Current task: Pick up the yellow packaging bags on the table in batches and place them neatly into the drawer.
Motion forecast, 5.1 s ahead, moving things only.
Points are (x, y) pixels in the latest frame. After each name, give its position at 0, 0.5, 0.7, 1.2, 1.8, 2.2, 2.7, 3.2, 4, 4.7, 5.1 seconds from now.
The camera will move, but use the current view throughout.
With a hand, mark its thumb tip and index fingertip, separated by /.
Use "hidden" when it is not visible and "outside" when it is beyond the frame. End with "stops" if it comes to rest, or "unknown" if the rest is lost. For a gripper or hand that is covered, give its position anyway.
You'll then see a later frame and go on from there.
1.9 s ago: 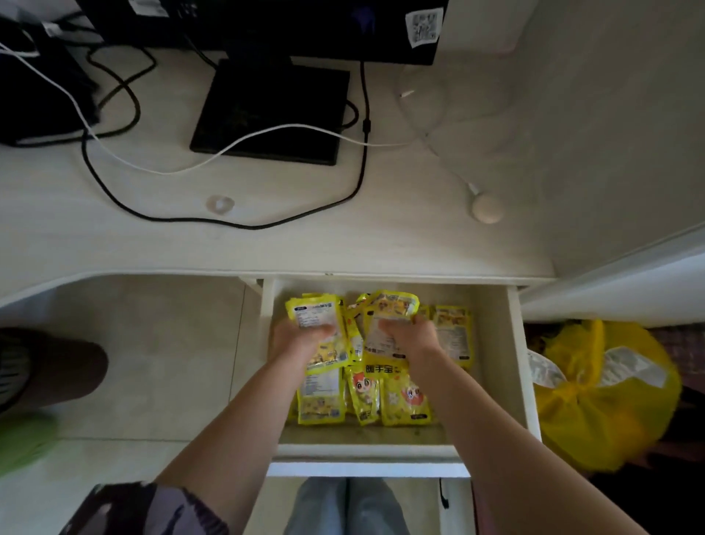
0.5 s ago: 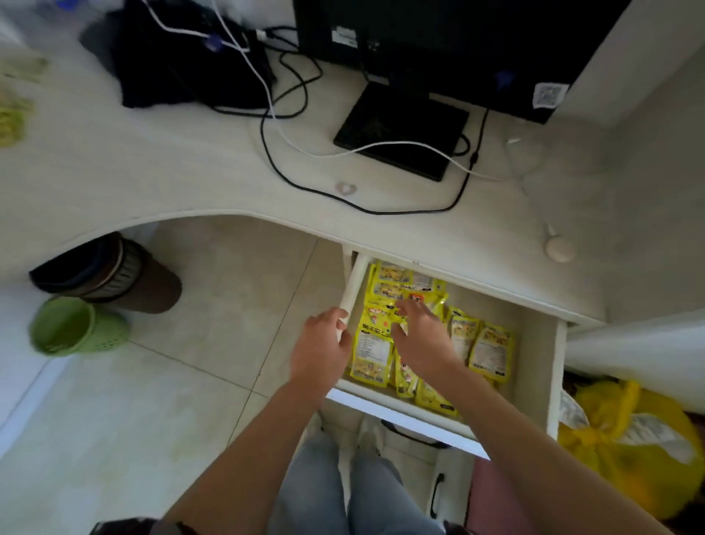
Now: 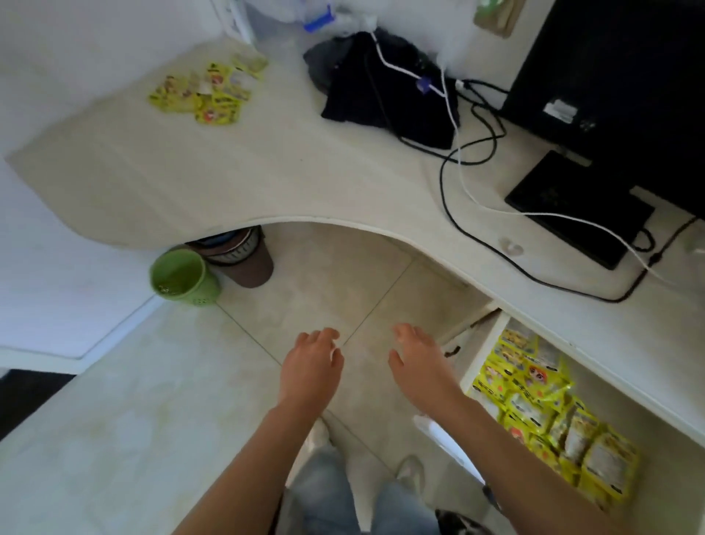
bunch of yellow cartoon packets: (218, 77) (218, 77) (218, 77) (218, 77) (218, 77) (218, 77) (214, 78) (207, 75) (203, 77) (198, 87) (189, 85)
bunch of yellow white-label packets: (236, 84) (236, 84) (236, 84) (236, 84) (236, 84) (236, 82) (248, 99) (254, 104) (242, 79) (237, 86) (237, 88)
left hand: (336, 342)/(339, 326) (207, 285)/(211, 273) (188, 249)/(192, 240) (179, 163)/(182, 157) (170, 104)/(174, 103) (183, 83)/(186, 84) (217, 76)/(203, 78) (205, 76)/(197, 73) (200, 79)/(203, 71) (200, 87)/(202, 82) (190, 88)/(193, 75)
right hand: (395, 348)/(395, 329) (275, 267)/(280, 254) (255, 226)/(259, 216) (225, 134)/(227, 128) (214, 91)/(221, 90) (227, 75)/(240, 70) (231, 81)/(261, 79) (248, 92)/(258, 67) (229, 61)/(240, 48) (222, 66)/(232, 55) (219, 68)/(232, 58)

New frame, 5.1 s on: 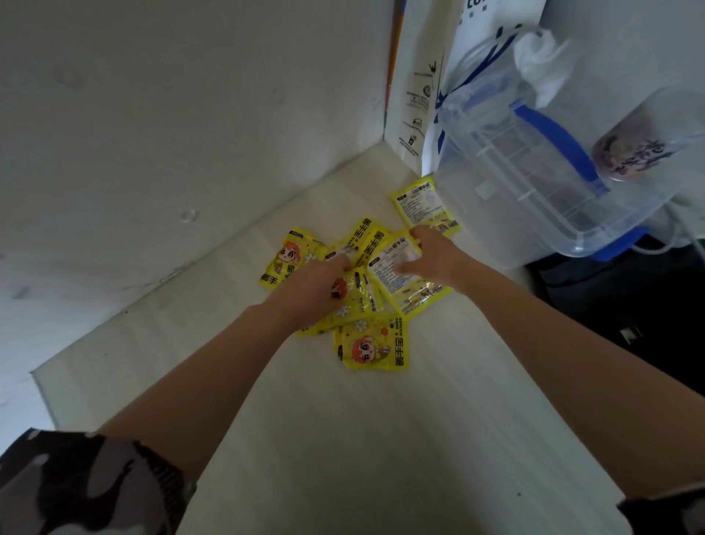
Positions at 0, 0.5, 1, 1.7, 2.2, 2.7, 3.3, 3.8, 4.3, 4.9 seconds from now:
bunch of yellow cartoon packets: (344, 298) (290, 319) (310, 309) (307, 320) (303, 374) (315, 483) outside outside outside outside
bunch of yellow white-label packets: (405, 275) (405, 303) (379, 348) (371, 351) (387, 380) (418, 451) outside outside outside outside
left hand: (342, 298)/(350, 271) (290, 322)/(294, 299) (311, 312)/(323, 278) (302, 318)/(302, 303) (305, 365)/(286, 341) (324, 452)/(301, 435) outside outside outside outside
right hand: (396, 267)/(412, 229) (397, 297)/(405, 259) (375, 345)/(370, 320) (376, 359)/(369, 332) (391, 376)/(385, 348) (419, 443)/(430, 418) outside outside outside outside

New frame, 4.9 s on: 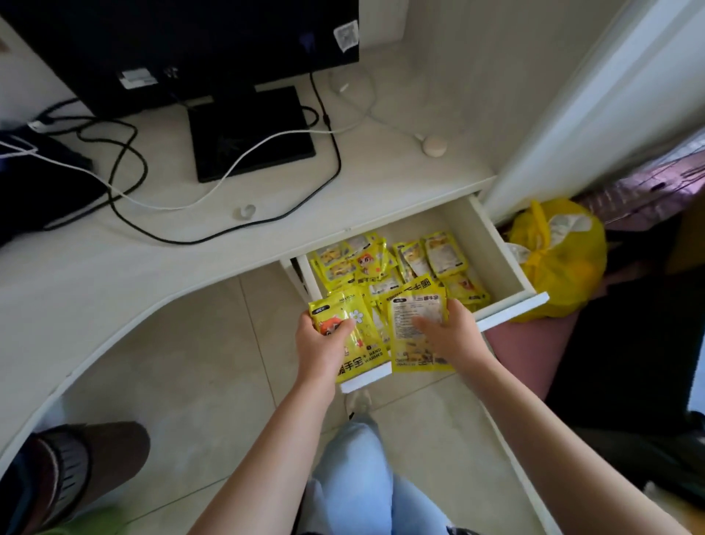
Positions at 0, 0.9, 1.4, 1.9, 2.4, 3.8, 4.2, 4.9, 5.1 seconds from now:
bunch of yellow cartoon packets: (349, 333) (415, 254) (413, 239) (410, 232) (415, 233) hidden hidden hidden hidden
bunch of yellow white-label packets: (419, 325) (456, 241) (439, 237) (434, 231) (445, 224) hidden hidden hidden hidden
left hand: (352, 320)/(334, 314) (414, 246)/(378, 251) (409, 229)/(375, 233) (405, 249)/(390, 237) (406, 297)/(394, 286) outside outside outside outside
right hand: (415, 315)/(428, 309) (452, 235)/(455, 233) (443, 232)/(441, 224) (450, 239)/(450, 225) (443, 260)/(430, 247) (103, 532)/(87, 513) outside outside outside

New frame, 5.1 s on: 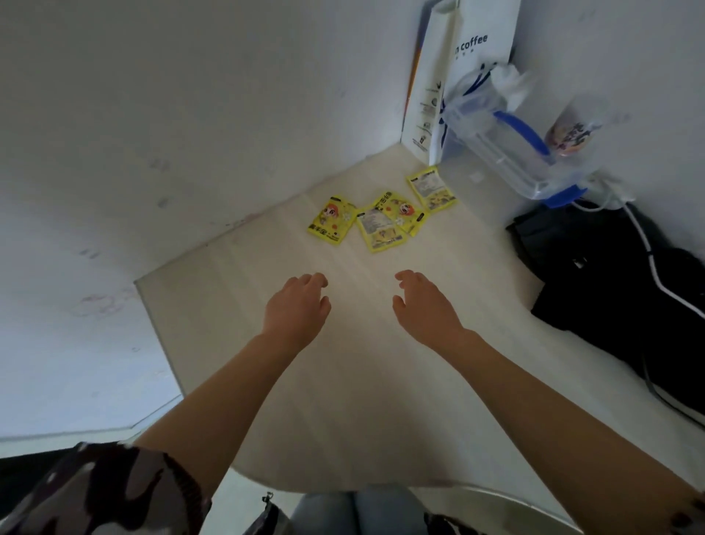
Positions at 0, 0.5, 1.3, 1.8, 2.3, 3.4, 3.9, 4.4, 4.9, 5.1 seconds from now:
yellow cartoon packet: (333, 220) (333, 220) (339, 213) (329, 228) (382, 217) (380, 224) (389, 225) (373, 249) (375, 372) (391, 432)
yellow cartoon packet: (400, 212) (400, 212) (395, 210) (415, 217) (426, 186) (418, 217) (415, 223) (439, 254) (443, 397) (456, 478)
yellow white-label packet: (380, 229) (380, 229) (380, 229) (380, 229) (387, 227) (385, 225) (389, 222) (382, 251) (387, 367) (404, 424)
yellow white-label packet: (432, 190) (432, 190) (432, 190) (432, 190) (432, 186) (419, 207) (418, 212) (441, 248) hidden hidden
left hand: (324, 293)/(324, 280) (328, 235)/(321, 226) (347, 217)/(325, 200) (338, 224)/(319, 218) (391, 213)/(370, 209) (379, 225)/(367, 217) (398, 220)/(380, 213) (383, 245)/(364, 236) (389, 366)/(375, 332) (408, 426)/(398, 378)
right hand: (397, 294)/(398, 273) (397, 224)/(397, 214) (392, 210)/(405, 195) (410, 212)/(417, 203) (423, 183)/(437, 182) (413, 212)/(429, 196) (411, 220)/(423, 206) (439, 249)/(452, 235) (443, 398)/(471, 371) (458, 485)/(481, 464)

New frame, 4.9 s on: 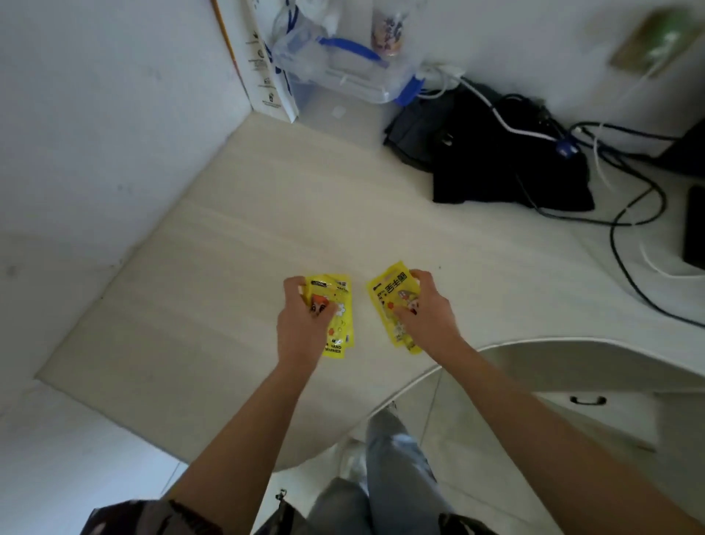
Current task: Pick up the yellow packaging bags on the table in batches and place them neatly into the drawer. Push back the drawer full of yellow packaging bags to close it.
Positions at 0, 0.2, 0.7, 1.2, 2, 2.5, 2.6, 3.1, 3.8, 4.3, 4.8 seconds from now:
yellow cartoon packet: (327, 315) (366, 356) (544, 487) outside outside outside outside outside outside stops
yellow cartoon packet: (397, 306) (436, 360) (613, 516) outside outside outside outside outside outside stops
yellow white-label packet: (339, 309) (381, 353) (572, 495) hidden hidden hidden hidden hidden hidden hidden hidden
left hand: (339, 305)/(311, 283) (378, 343)/(349, 308) (555, 477)/(533, 440) outside outside outside outside outside outside outside outside
right hand: (397, 305)/(408, 271) (440, 364)/(450, 338) (623, 522)/(638, 501) outside outside outside outside outside outside outside outside

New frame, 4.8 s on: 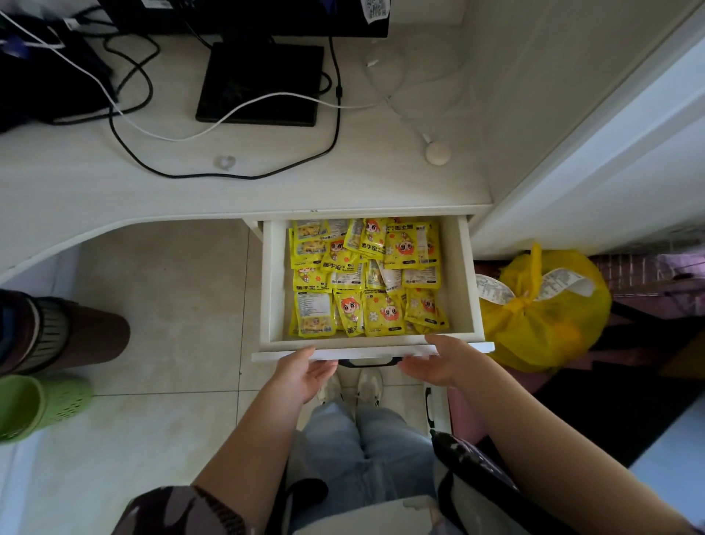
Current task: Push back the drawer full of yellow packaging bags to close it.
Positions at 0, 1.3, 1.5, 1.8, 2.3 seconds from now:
white wooden drawer: (370, 287) (367, 257) (368, 249) (366, 238) (364, 233)
left hand: (318, 349)/(320, 352) (316, 283)/(318, 286) (317, 263)/(318, 266) (317, 242)/(318, 243) (321, 230)/(320, 227)
right hand: (421, 341)/(422, 350) (416, 277)/(416, 285) (417, 256)/(416, 264) (410, 239)/(407, 240) (411, 226)/(408, 221)

